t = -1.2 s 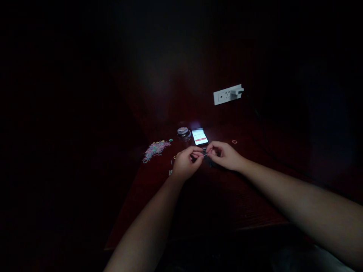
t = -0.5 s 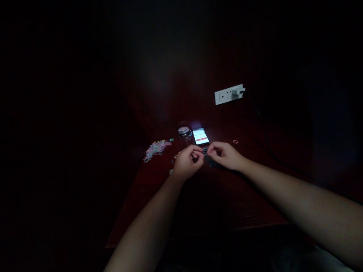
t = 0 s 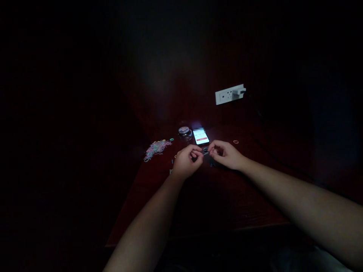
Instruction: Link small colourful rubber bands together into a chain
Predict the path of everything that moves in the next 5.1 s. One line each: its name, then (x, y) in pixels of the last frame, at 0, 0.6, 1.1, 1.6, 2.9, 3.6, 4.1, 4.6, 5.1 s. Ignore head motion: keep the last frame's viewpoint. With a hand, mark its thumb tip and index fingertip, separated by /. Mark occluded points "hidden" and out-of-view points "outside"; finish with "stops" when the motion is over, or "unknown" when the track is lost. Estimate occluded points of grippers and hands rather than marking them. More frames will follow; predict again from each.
small purple rubber band: (206, 153) (205, 155) (206, 155) (206, 155) (206, 156) (196, 153) (189, 167) hidden hidden
left hand: (201, 157)/(202, 152) (202, 157)/(202, 152) (202, 157)/(202, 152) (202, 157)/(202, 152) (204, 158)/(204, 155) (193, 156)/(193, 154) (187, 169)/(186, 167) (174, 162)/(174, 162) (170, 163)/(168, 160)
right hand: (209, 156)/(209, 154) (208, 155)/(208, 155) (207, 155)/(208, 155) (208, 154)/(209, 156) (208, 156)/(210, 158) (210, 152)/(211, 153) (209, 151)/(211, 153) (212, 147)/(215, 150) (220, 137)/(221, 143)

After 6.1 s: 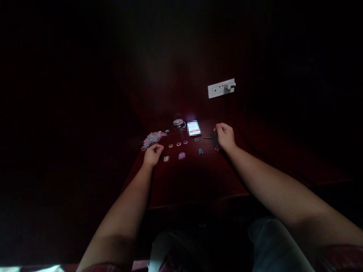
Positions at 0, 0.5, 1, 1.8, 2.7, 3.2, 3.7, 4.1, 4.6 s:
left hand: (163, 148)/(163, 148) (196, 138)/(192, 139) (198, 143)/(197, 142) (197, 144)/(197, 142) stops
right hand: (217, 124)/(215, 131) (204, 134)/(204, 136) (198, 143)/(196, 142) (198, 140)/(199, 141) (196, 142)/(196, 141) (198, 141)/(196, 139) stops

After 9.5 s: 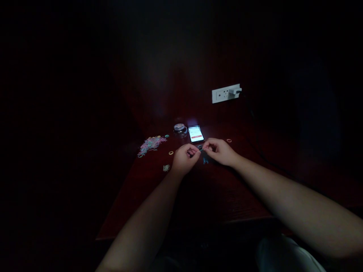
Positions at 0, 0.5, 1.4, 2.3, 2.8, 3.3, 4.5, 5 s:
small blue rubber band: (201, 150) (202, 151) (205, 160) stops
left hand: (199, 153)/(198, 152) (199, 152)/(197, 152) (198, 157)/(199, 157) (202, 161)/(204, 162) (202, 161)/(203, 162) (202, 162)/(203, 162) (202, 162)/(206, 161) (202, 162)/(203, 160)
right hand: (204, 151)/(204, 152) (205, 152)/(203, 152) (212, 159)/(212, 160) (208, 162)/(206, 161) (209, 162)/(207, 162) (209, 163)/(207, 162) (211, 155)/(206, 153) (208, 153)/(205, 153)

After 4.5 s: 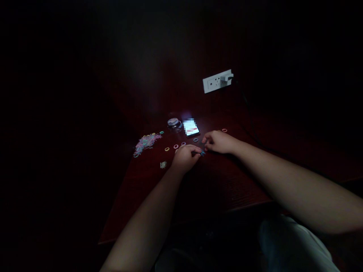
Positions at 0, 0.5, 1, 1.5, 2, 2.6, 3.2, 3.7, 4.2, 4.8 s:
left hand: (199, 155)/(203, 153) (199, 155)/(200, 152) (199, 155)/(200, 152) (198, 155)/(198, 153) (198, 155)/(198, 154) (199, 155)/(199, 155) (161, 148)/(162, 148) (149, 149)/(149, 148) (147, 145)/(147, 144) (193, 140)/(188, 143)
right hand: (207, 147)/(202, 145) (204, 145)/(201, 145) (203, 155)/(202, 153) (203, 155)/(202, 153) (203, 154)/(200, 152) (205, 147)/(197, 145) (205, 145)/(199, 143) (205, 139)/(201, 139) (205, 139)/(200, 139) (198, 141)/(197, 138)

